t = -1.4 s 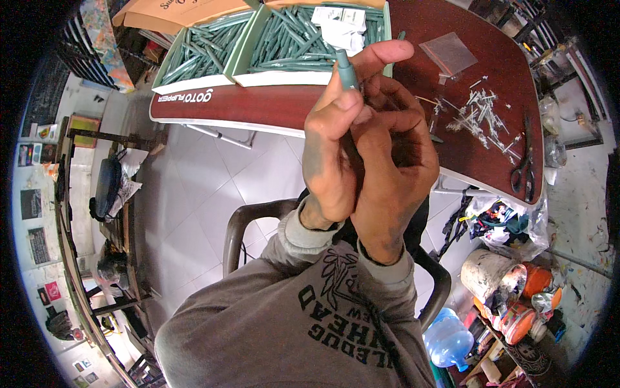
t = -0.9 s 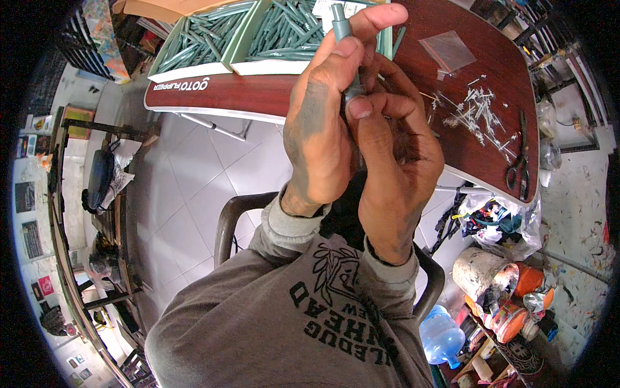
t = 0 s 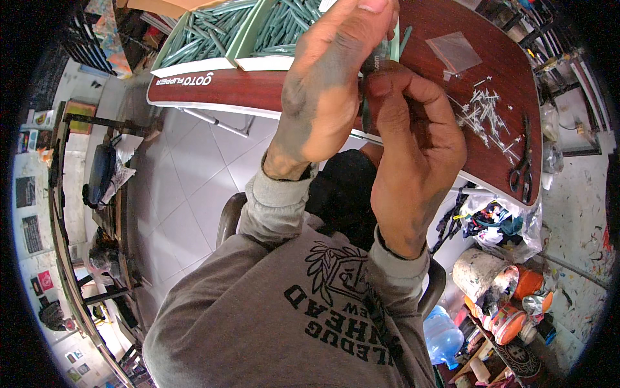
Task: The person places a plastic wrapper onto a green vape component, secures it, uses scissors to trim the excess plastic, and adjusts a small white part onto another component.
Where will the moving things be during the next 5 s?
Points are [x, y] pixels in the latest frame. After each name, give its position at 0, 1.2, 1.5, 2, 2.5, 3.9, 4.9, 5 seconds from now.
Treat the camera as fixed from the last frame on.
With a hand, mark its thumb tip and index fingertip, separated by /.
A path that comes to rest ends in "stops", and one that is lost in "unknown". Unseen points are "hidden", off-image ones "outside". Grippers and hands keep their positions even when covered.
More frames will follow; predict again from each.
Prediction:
green pen with white lettering: [376, 56] [404, 42] [399, 34] [391, 22] [388, 18] [395, 40] [393, 6] [392, 5]
clear plastic film strip: [378, 61] [394, 43] [398, 38] [397, 24] [397, 18] hidden [405, 16] [402, 19]
left hand: outside [403, 28]/[394, 4] [391, 19]/[383, 1] outside outside outside [374, 14]/outside [373, 11]/outside
right hand: [393, 85]/[385, 69] [405, 60]/[420, 53] [409, 58]/[413, 37] [390, 42]/[400, 30] [393, 37]/[405, 23] [418, 10]/[424, 8] [417, 42]/[413, 32] [414, 42]/[410, 32]

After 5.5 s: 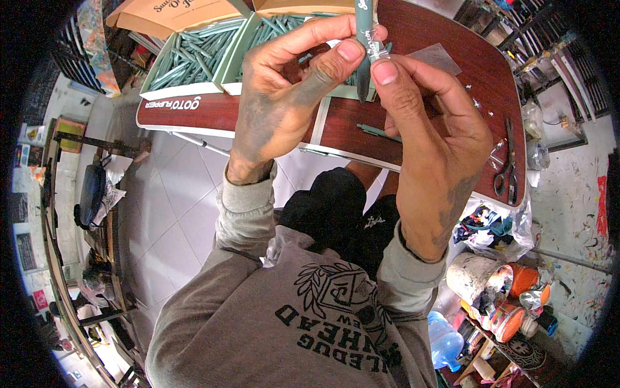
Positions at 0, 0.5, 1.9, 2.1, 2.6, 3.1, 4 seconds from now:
green pen with white lettering: [364, 34] [362, 33] [351, 37] [356, 38] [358, 39] [322, 43] [390, 129]
clear plastic film strip: [375, 48] [373, 49] [370, 59] [374, 59] [376, 62] [330, 76] [367, 160]
left hand: [358, 52]/[370, 25] [356, 52]/[367, 24] [344, 50]/[361, 34] [350, 53]/[363, 39] [351, 58]/[357, 46] [309, 50]/[325, 43] [366, 134]/[388, 149]
right hand: [384, 73]/[389, 62] [386, 70]/[387, 64] [388, 85]/[378, 81] [397, 82]/[384, 81] [395, 86]/[385, 86] [340, 112]/[334, 118] [513, 187]/[520, 177]

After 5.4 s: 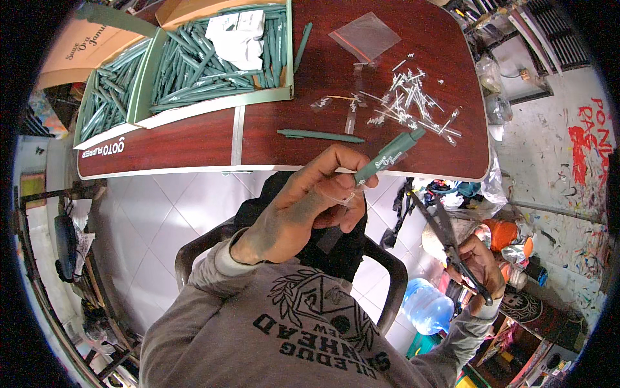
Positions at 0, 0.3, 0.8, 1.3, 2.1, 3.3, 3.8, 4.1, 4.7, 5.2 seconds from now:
green pen with white lettering: [381, 162] [392, 181] [384, 176] [388, 185] [360, 150] [345, 129] [349, 149] [348, 151] [353, 134] [368, 131]
clear plastic film strip: [347, 198] [357, 217] [351, 212] [359, 225] hidden hidden hidden hidden hidden hidden
black scissors: [448, 242] [440, 249] [438, 245] [435, 246] [395, 273] [472, 137] [471, 138] [471, 138] [476, 141] [476, 141]
left hand: [342, 172]/[368, 183] [356, 184]/[378, 195] [346, 183]/[367, 197] [351, 189]/[369, 202] [338, 168]/[342, 163] [314, 161]/[348, 174] [309, 170]/[330, 182] [315, 177]/[327, 181] [341, 188]/[360, 158] [345, 176]/[366, 137]
right hand: [487, 314]/[459, 250] [479, 314]/[451, 252] [475, 312]/[455, 253] [485, 304]/[448, 251] [429, 316]/[423, 274] [473, 166]/[476, 154] [470, 165]/[476, 149] [470, 168]/[477, 150] [454, 163]/[459, 149] [354, 173]/[373, 143]

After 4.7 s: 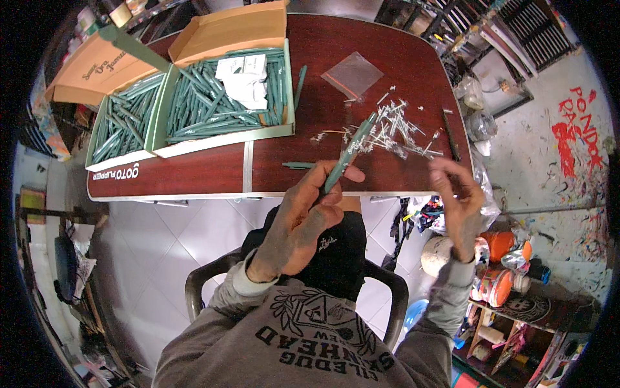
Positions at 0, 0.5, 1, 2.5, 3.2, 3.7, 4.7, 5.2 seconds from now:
green pen with white lettering: [347, 157] [358, 154] [332, 144] [303, 123] [312, 127] [308, 130] [339, 151] [351, 169]
left hand: [340, 198]/[354, 177] [342, 191]/[357, 160] [327, 179]/[331, 151] [288, 148]/[290, 124] [300, 152]/[304, 126] [285, 144]/[298, 126] [324, 179]/[327, 154] [324, 192]/[330, 170]
right hand: [436, 177]/[439, 163] [350, 189]/[363, 164] [329, 173]/[338, 155] [304, 156]/[314, 143] [317, 161]/[329, 148] [317, 159]/[329, 152] [366, 158]/[377, 121] [380, 148]/[363, 138]

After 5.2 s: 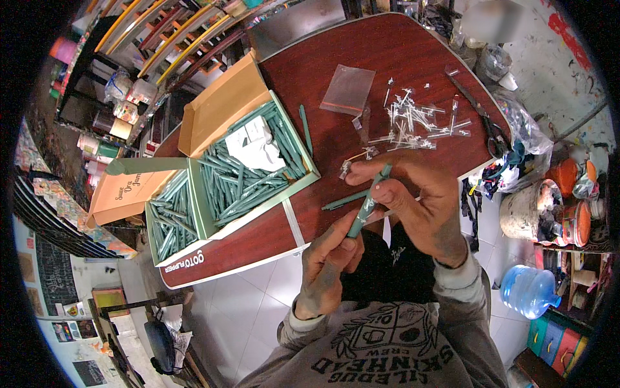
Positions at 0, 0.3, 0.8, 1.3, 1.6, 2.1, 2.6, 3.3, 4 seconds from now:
green pen with white lettering: [369, 204] [356, 191] [402, 188] [436, 200] [441, 201] [440, 199] [446, 204] [446, 219] [431, 209]
left hand: [352, 237]/[358, 205] [351, 230]/[348, 191] [379, 226]/[389, 186] [408, 234]/[421, 198] [413, 237]/[424, 199] [415, 231]/[431, 206] [428, 240]/[437, 215] [419, 256]/[429, 223] [413, 250]/[424, 210]
right hand: [383, 177]/[366, 171] [410, 179]/[414, 152] [422, 211]/[421, 201] [445, 218]/[451, 210] [448, 209]/[458, 198] [478, 183]/[471, 185] [505, 180]/[484, 171] [458, 224]/[449, 203] [460, 237]/[484, 225]

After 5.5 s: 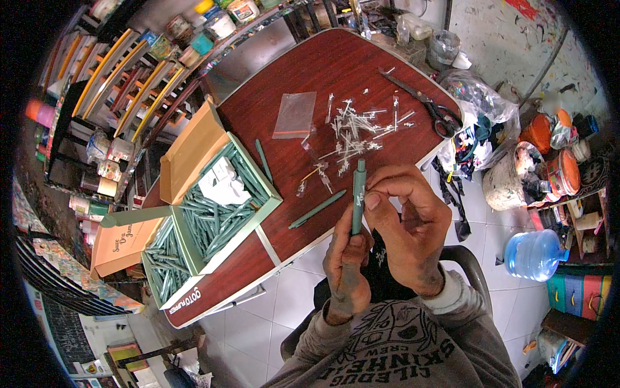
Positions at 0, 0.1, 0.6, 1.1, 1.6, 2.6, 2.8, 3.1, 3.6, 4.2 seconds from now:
green pen with white lettering: [358, 199] [356, 197] [350, 201] [349, 207] [349, 209] [350, 227] [384, 213] [425, 232] [417, 87] [435, 99]
left hand: [346, 236]/[348, 200] [345, 237]/[350, 200] [342, 239]/[350, 205] [331, 244]/[359, 212] [329, 244]/[362, 218] [337, 243]/[360, 233] [372, 229]/[382, 225] [412, 238]/[417, 247] [427, 102]/[412, 95] [439, 111]/[423, 99]
right hand: [374, 200]/[378, 191] [372, 197]/[374, 189] [363, 198]/[362, 194] [360, 200]/[360, 198] [359, 196]/[355, 192] [454, 83]/[454, 80] [390, 79]/[391, 79] [384, 68]/[387, 67] [379, 65]/[378, 65] [385, 74]/[378, 73]

